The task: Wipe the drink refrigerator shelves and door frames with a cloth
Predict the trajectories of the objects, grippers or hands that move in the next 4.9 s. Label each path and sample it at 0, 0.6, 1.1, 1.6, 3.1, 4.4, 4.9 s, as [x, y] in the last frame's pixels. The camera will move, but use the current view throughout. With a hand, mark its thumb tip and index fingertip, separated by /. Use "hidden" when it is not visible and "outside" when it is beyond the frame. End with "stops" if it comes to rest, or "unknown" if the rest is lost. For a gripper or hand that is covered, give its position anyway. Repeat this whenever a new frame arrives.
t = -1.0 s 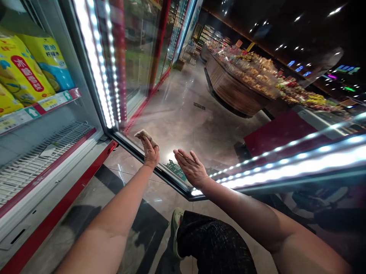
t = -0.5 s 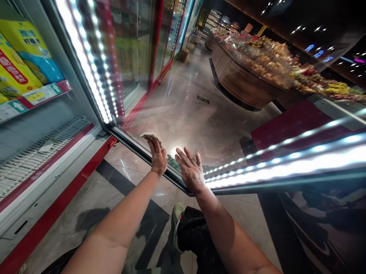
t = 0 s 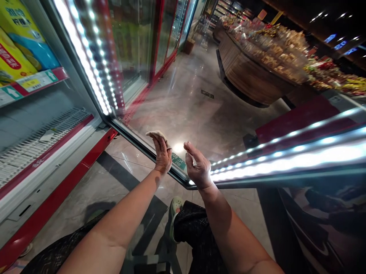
beige cleaning cloth: [157, 137] [167, 144] [184, 153] [185, 153] hidden [202, 130] [199, 137]
left hand: [170, 149]/[160, 136] [175, 154]/[167, 139] [186, 166]/[188, 155] [190, 167]/[190, 156] unknown
right hand: [189, 155]/[185, 145] [198, 161]/[193, 146] [198, 161]/[195, 144] [200, 160]/[198, 144] [193, 155]/[198, 139] [189, 135]/[202, 131] [191, 136]/[202, 130]

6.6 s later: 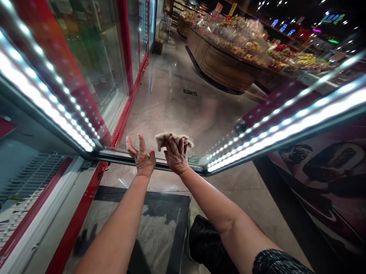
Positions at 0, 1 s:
beige cleaning cloth: [173, 140] [151, 134]
left hand: [151, 149]/[141, 135] [133, 149]/[125, 134]
right hand: [168, 154]/[164, 144] [152, 149]/[141, 138]

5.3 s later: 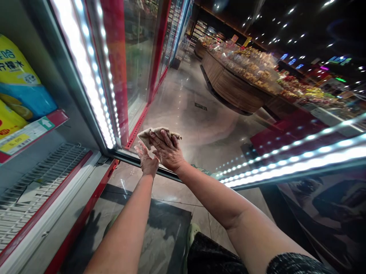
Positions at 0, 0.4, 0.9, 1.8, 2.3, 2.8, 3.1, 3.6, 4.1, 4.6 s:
beige cleaning cloth: [158, 135] [168, 146] [184, 150] [210, 163] [215, 165] [237, 160] [242, 163] [234, 151] [214, 155] [199, 152]
right hand: [156, 151]/[149, 139] [165, 156]/[158, 145] [183, 162]/[174, 153] [202, 170]/[199, 161] [204, 169]/[218, 161] [217, 163]/[232, 160] [225, 162]/[239, 158] [214, 157]/[228, 150] [202, 160]/[212, 149] [187, 159]/[190, 149]

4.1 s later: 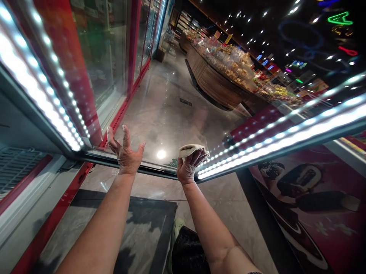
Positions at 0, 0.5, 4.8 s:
beige cleaning cloth: [193, 151] [178, 149] [67, 93]
left hand: [145, 144]/[127, 125] [154, 144]/[124, 125] unknown
right hand: [182, 157]/[191, 145] [167, 157]/[169, 146] [77, 112]/[58, 112]

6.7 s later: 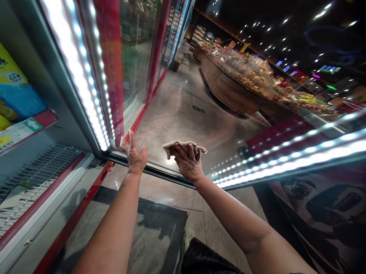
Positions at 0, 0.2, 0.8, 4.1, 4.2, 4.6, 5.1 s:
beige cleaning cloth: [183, 148] [193, 145] [198, 158] [227, 156] [219, 160] [212, 157] [213, 144]
right hand: [177, 157]/[171, 148] [180, 156]/[177, 146] [188, 165]/[186, 156] [209, 162]/[226, 154] [205, 163]/[218, 152] [199, 161]/[207, 149] [196, 153]/[203, 141]

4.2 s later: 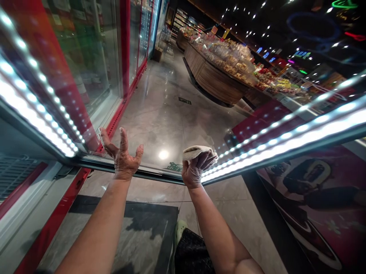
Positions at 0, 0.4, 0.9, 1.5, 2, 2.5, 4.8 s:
beige cleaning cloth: [199, 153] [191, 151] [191, 137] [161, 135] [145, 116] [112, 117] [30, 70]
left hand: [143, 147]/[124, 127] [142, 146]/[125, 126] [137, 147]/[129, 128] [127, 146]/[116, 127] [123, 146]/[101, 125] [115, 144]/[84, 126] unknown
right hand: [186, 158]/[197, 145] [178, 156]/[185, 142] [174, 148]/[180, 135] [149, 146]/[145, 133] [134, 138]/[126, 119] [116, 138]/[98, 121] [41, 94]/outside

